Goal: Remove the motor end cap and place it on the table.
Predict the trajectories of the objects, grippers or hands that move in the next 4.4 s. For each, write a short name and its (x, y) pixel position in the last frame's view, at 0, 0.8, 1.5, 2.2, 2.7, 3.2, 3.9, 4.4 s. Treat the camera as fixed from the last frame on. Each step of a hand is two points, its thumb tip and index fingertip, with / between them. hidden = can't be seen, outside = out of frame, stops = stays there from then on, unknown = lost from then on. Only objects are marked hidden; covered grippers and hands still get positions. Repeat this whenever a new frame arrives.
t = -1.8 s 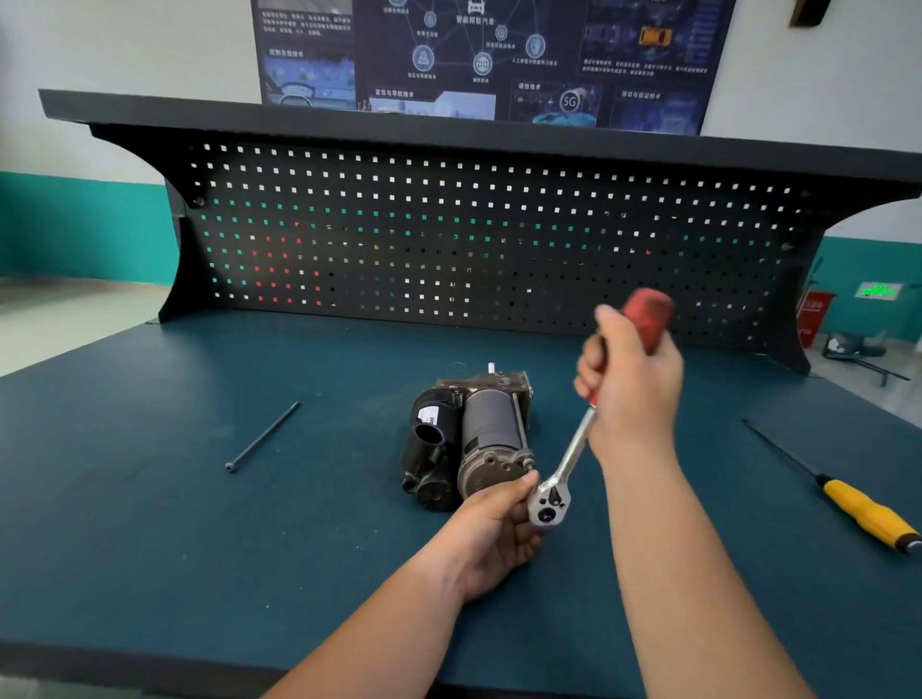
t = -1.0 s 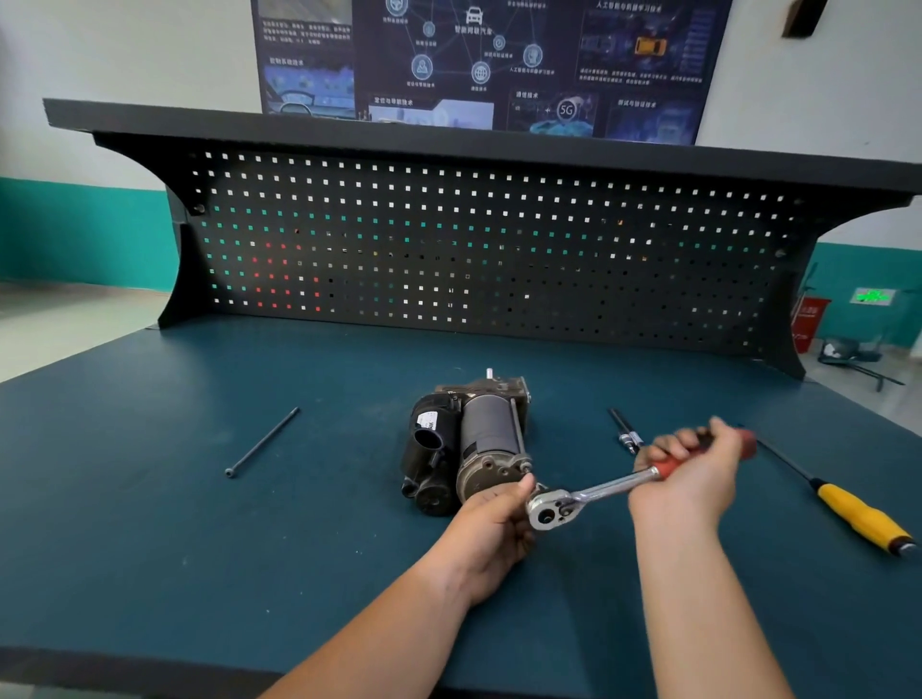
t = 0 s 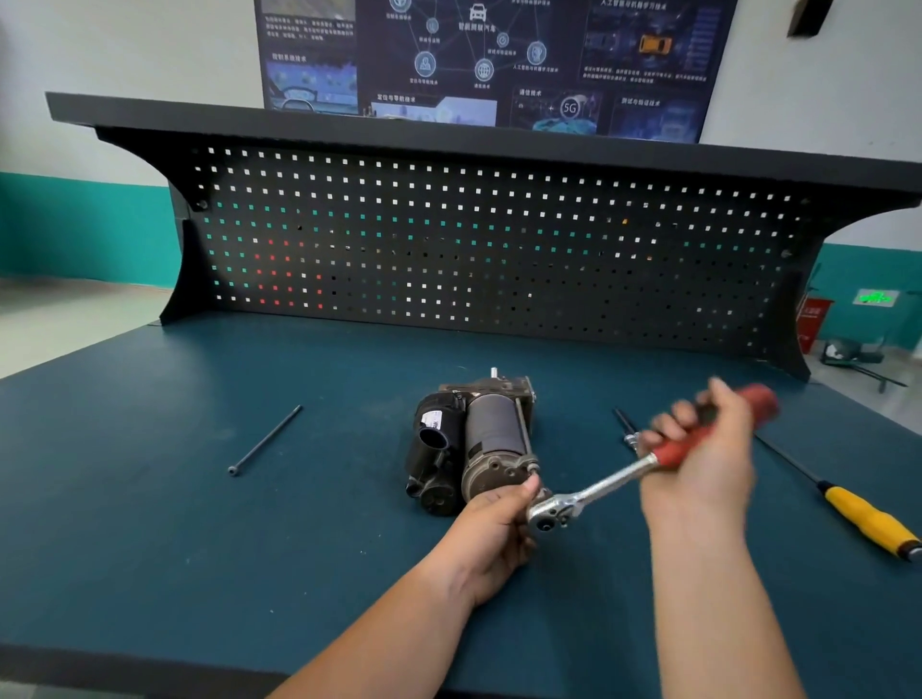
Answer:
red-handled ratchet wrench: (651, 461) (548, 411) (593, 415) (658, 499) (498, 354) (650, 461) (481, 345) (654, 508)
left hand: (544, 478)/(557, 504) (544, 486)/(549, 491) (551, 480)/(555, 499) (546, 476)/(557, 502) (545, 499)/(551, 506) (549, 483)/(565, 503) (542, 508)/(541, 513) (543, 479)/(563, 502)
right hand: (703, 380)/(704, 406) (502, 317)/(530, 341) (586, 321)/(606, 336) (721, 445)/(721, 466) (456, 335)/(477, 355) (698, 386)/(704, 406) (444, 333)/(472, 355) (724, 461)/(719, 477)

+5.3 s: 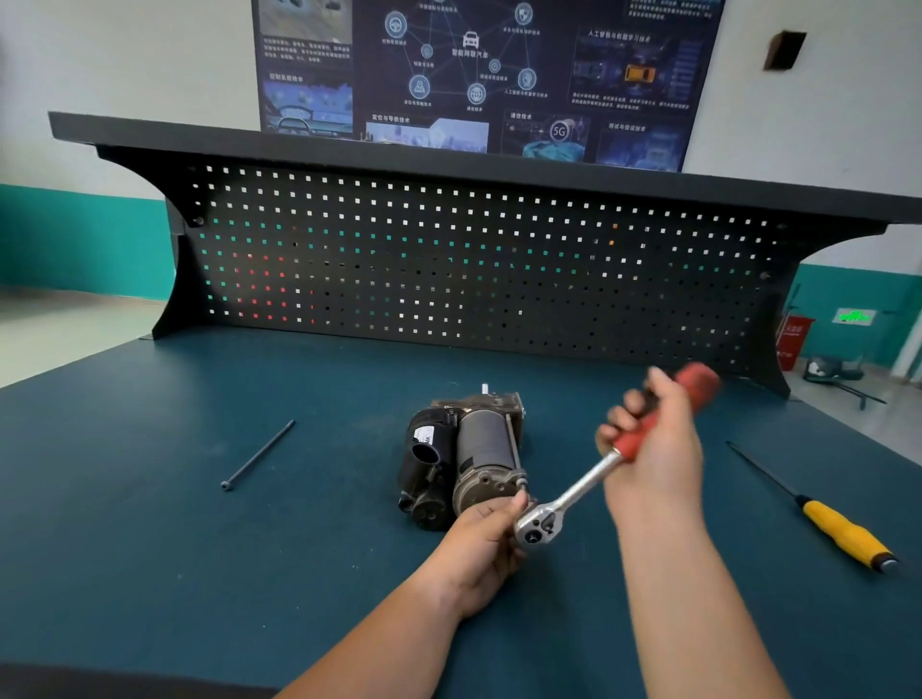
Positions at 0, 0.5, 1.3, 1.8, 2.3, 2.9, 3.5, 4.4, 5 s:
red-handled ratchet wrench: (615, 457) (592, 440) (640, 523) (481, 372) (631, 533) (486, 367) (640, 524) (588, 428) (526, 392)
left hand: (529, 495)/(546, 519) (535, 496)/(539, 512) (524, 497)/(537, 514) (539, 521)/(539, 520) (532, 504)/(548, 516) (533, 516)/(548, 520) (533, 498)/(550, 519) (500, 461)/(512, 472) (520, 478)/(523, 484)
right hand: (643, 370)/(653, 389) (601, 353)/(613, 369) (709, 476)/(703, 494) (446, 364)/(473, 390) (703, 497)/(692, 512) (452, 358)/(473, 381) (716, 476)/(699, 490) (622, 353)/(627, 371) (493, 346)/(508, 338)

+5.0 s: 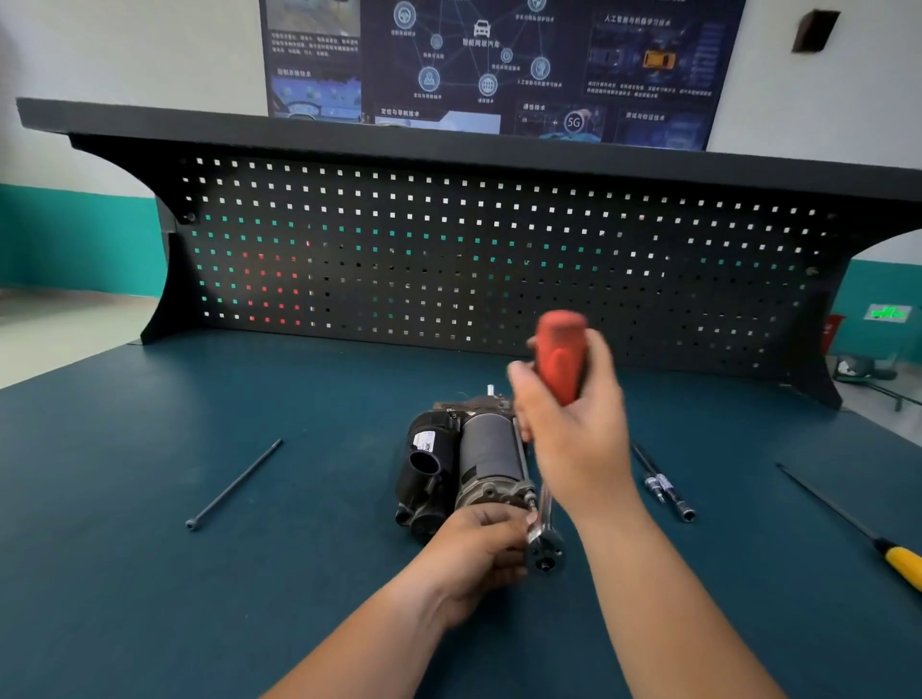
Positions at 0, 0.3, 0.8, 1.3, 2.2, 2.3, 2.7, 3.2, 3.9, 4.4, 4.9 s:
red-handled ratchet wrench: (552, 432) (453, 416) (658, 492) (567, 448) (610, 463) (595, 453) (577, 447) (616, 455) (538, 442) (643, 465) (562, 448)
left hand: (541, 524)/(544, 535) (516, 546)/(536, 534) (547, 518)/(565, 530) (550, 520)/(549, 537) (547, 522)/(557, 542) (552, 519)/(554, 545) (551, 525)/(546, 535) (551, 527)/(556, 543) (536, 532)/(545, 540) (549, 533)/(563, 537) (547, 526)/(534, 535)
right hand: (508, 370)/(527, 359) (402, 423)/(406, 394) (626, 457)/(592, 425) (531, 429)/(531, 420) (611, 425)/(577, 410) (593, 419)/(568, 408) (536, 422)/(534, 421) (613, 436)/(600, 438) (516, 442)/(516, 432) (731, 404)/(639, 412) (576, 399)/(525, 406)

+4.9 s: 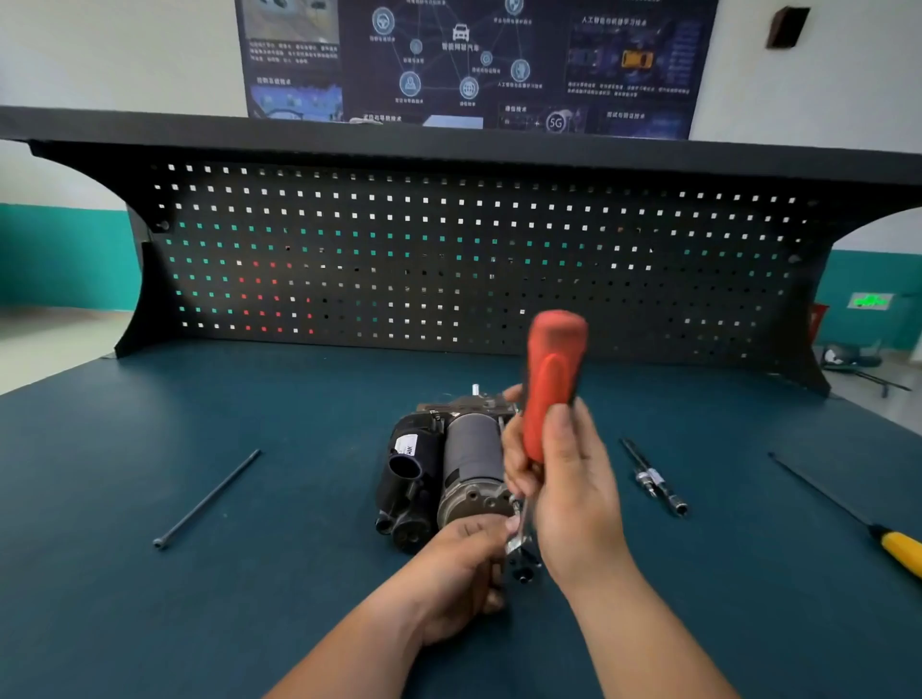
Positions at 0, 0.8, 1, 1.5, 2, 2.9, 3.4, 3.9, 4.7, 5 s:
red-handled ratchet wrench: (539, 444) (631, 477) (632, 475) (642, 438) (659, 527) stops
long steel bolt: (507, 459) (507, 459) (507, 459) (507, 459) (507, 459) (514, 471) (557, 664) (274, 527) (221, 499) (221, 500)
left hand: (532, 527)/(519, 537) (534, 536)/(558, 545) (540, 541)/(567, 547) (551, 568)/(569, 567) (547, 579)/(563, 575) (521, 573)/(543, 563) (506, 568)/(536, 558) (278, 528)/(324, 542) (176, 528)/(199, 510) (241, 533)/(264, 508)
right hand: (549, 390)/(499, 401) (737, 396)/(634, 403) (732, 387)/(634, 395) (583, 419)/(606, 422) (564, 474)/(597, 476) (497, 501)/(538, 546) unknown

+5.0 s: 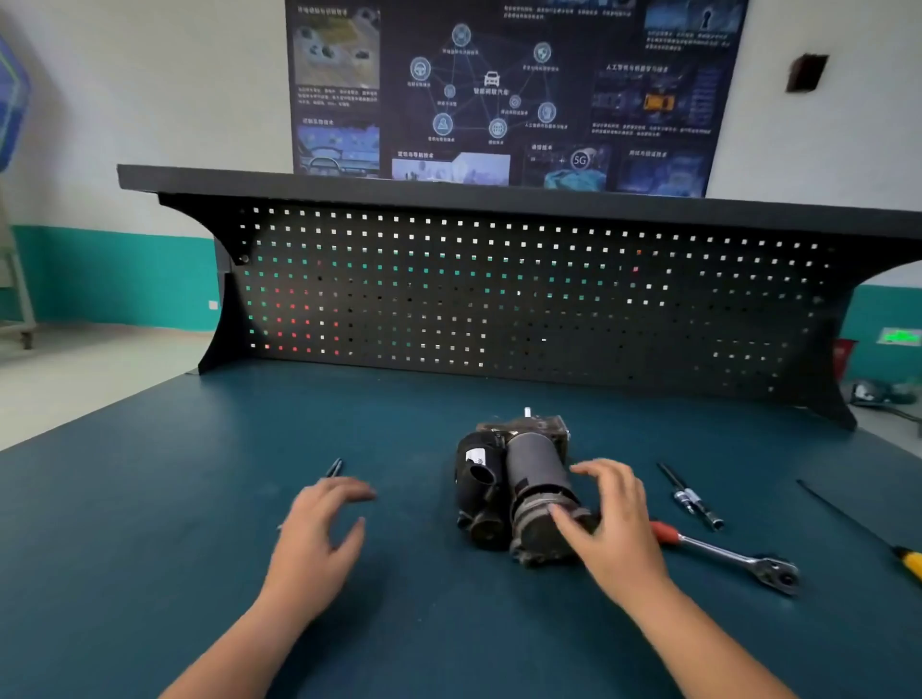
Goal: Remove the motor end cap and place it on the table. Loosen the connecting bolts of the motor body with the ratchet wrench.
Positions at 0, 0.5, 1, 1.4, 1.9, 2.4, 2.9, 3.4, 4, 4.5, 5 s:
round metal motor end cap: (547, 529) (551, 525) (566, 550) (438, 601) (343, 570) (358, 458) (264, 455) (285, 458) stops
long steel bolt: (321, 497) (320, 498) (320, 498) (320, 498) (320, 498) (320, 498) (333, 471) (323, 493) (319, 500) stops
left hand: (355, 522)/(375, 502) (532, 527)/(523, 478) (550, 559)/(557, 516) (414, 631)/(448, 596) (331, 579)/(331, 575) (322, 541)/(320, 498) (309, 536)/(323, 527) (322, 533)/(338, 513) (498, 527)/(464, 470) (503, 516)/(463, 463) (482, 530)/(456, 475)
right hand: (551, 510)/(568, 473) (564, 535)/(576, 510) (577, 541)/(594, 532) (462, 621)/(472, 604) (355, 599)/(357, 562) (360, 476)/(368, 461) (276, 459)/(272, 449) (315, 489)/(296, 482) (580, 541)/(578, 484) (558, 538)/(563, 488) (559, 542)/(567, 490)

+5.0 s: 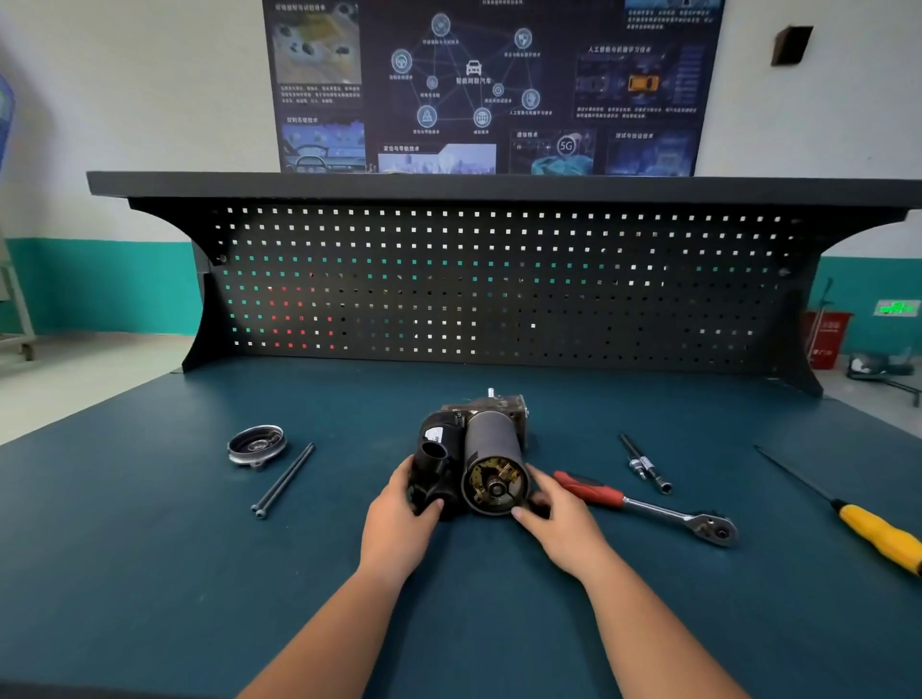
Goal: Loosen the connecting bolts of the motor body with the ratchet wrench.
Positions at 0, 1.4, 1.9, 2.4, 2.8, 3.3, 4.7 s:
motor and compressor assembly: (475, 455) (483, 453) (477, 449) (472, 453) (459, 480) (429, 523) (432, 440)
left hand: (437, 501)/(414, 451) (480, 465)/(494, 423) (449, 439)/(465, 407) (436, 511)/(429, 437) (420, 518)/(411, 463) (379, 568)/(371, 511) (417, 360)/(366, 354)
right hand: (511, 509)/(521, 461) (507, 519)/(505, 428) (512, 500)/(511, 439) (540, 487)/(502, 421) (530, 524)/(491, 451) (499, 564)/(436, 507) (429, 427)/(474, 384)

